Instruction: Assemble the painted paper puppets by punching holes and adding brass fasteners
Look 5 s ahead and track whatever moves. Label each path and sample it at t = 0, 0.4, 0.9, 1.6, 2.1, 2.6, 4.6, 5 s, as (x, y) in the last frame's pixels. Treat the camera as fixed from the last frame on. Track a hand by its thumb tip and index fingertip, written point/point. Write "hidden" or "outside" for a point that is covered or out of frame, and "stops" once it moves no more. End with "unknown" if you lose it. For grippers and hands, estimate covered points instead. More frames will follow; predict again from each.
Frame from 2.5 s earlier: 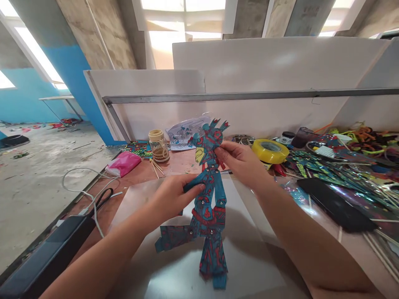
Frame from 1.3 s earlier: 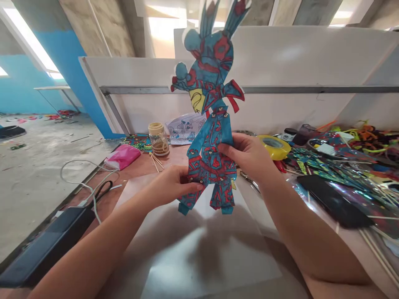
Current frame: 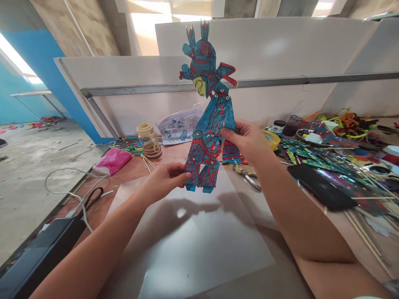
teal and red painted paper puppet: (212, 133) (211, 134) (207, 139) (205, 145) (205, 143) (198, 160) (206, 179) (207, 180)
metal hole punch pliers: (249, 177) (249, 177) (249, 177) (249, 177) (249, 177) hidden hidden (248, 160)
left hand: (195, 175)/(194, 178) (197, 172)/(196, 187) (193, 166)/(194, 160) (193, 171)/(190, 174) (169, 148)/(170, 146) (186, 174)/(188, 176) (194, 182)/(193, 180) (196, 177)/(194, 182)
right hand: (219, 130)/(217, 130) (218, 130)/(216, 129) (213, 135)/(212, 136) (211, 137)/(210, 136) (211, 137)/(208, 136) (202, 152)/(203, 155) unknown

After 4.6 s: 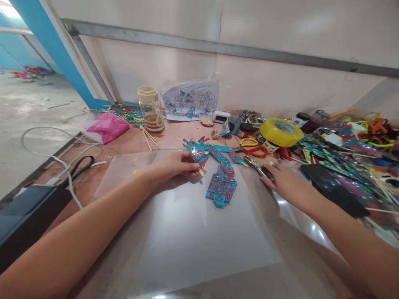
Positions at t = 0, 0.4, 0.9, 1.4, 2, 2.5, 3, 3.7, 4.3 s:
teal and red painted paper puppet: (218, 166) (220, 167) (218, 164) (221, 163) (224, 172) (225, 173) (225, 173) (223, 173) (224, 176)
metal hole punch pliers: hidden (269, 153) (235, 175) (237, 183) (233, 186) (232, 188) (232, 189) stops
left hand: (205, 168)/(201, 165) (208, 162)/(203, 167) (208, 162)/(203, 163) (210, 170)/(207, 170) (211, 176)/(212, 173) (213, 177)/(212, 177) (213, 179)/(214, 175) (213, 180)/(210, 184) (214, 181)/(207, 186)

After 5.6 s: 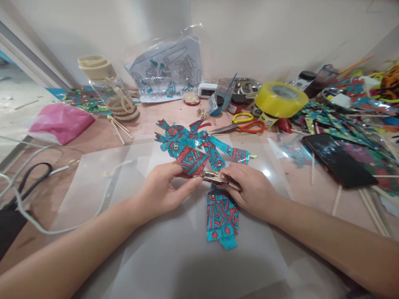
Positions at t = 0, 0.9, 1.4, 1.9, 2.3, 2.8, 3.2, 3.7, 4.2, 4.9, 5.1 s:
teal and red painted paper puppet: (213, 166) (215, 169) (215, 169) (215, 169) (212, 169) (212, 168) (217, 179) (219, 184) (219, 184) (226, 186) (220, 187)
metal hole punch pliers: (221, 180) (222, 182) (222, 181) (222, 180) (219, 181) (217, 179) (263, 155) (266, 160) (270, 151) (305, 150) (337, 133)
left hand: (199, 179)/(199, 178) (199, 180)/(199, 180) (199, 180)/(196, 182) (200, 180)/(198, 181) (198, 179)/(195, 181) (195, 173)/(193, 174) (198, 170)/(195, 171) unknown
right hand: (221, 183)/(221, 181) (222, 184)/(222, 185) (221, 185)/(222, 184) (227, 181)/(224, 185) (217, 187)/(220, 181) (218, 187)/(218, 177) (249, 165)/(248, 156) (255, 166)/(248, 162) (259, 157)/(254, 153) (267, 157)/(257, 158) (279, 143)/(270, 144)

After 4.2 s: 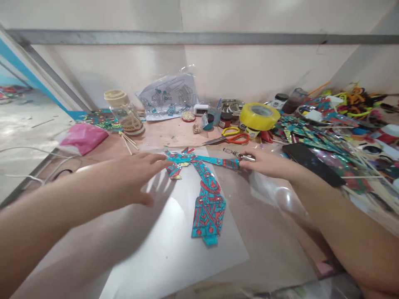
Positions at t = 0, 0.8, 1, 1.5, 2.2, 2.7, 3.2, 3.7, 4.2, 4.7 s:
teal and red painted paper puppet: (209, 185) (214, 187) (211, 190) (209, 189) (195, 194) (203, 197) (201, 200) (190, 210) (189, 209) (181, 213)
metal hole punch pliers: (239, 154) (245, 150) (255, 140) (252, 136) (236, 149) (234, 149) (232, 156) (230, 164) stops
left hand: (149, 197)/(169, 166) (203, 172)/(199, 162) (235, 178)/(230, 165) (232, 161)/(232, 165) (211, 151)/(218, 156) (235, 154)/(234, 161) (233, 144)/(224, 154) (201, 191)/(205, 188) (201, 191)/(205, 188) (197, 193)/(199, 188)
right hand: (240, 162)/(237, 159) (240, 160)/(235, 162) (247, 149)/(243, 151) (244, 146)/(242, 149) (236, 155)/(235, 153) (231, 156)/(230, 151) (215, 150)/(213, 149) (240, 178)/(238, 153) (283, 270)/(258, 248) (273, 277)/(235, 264)

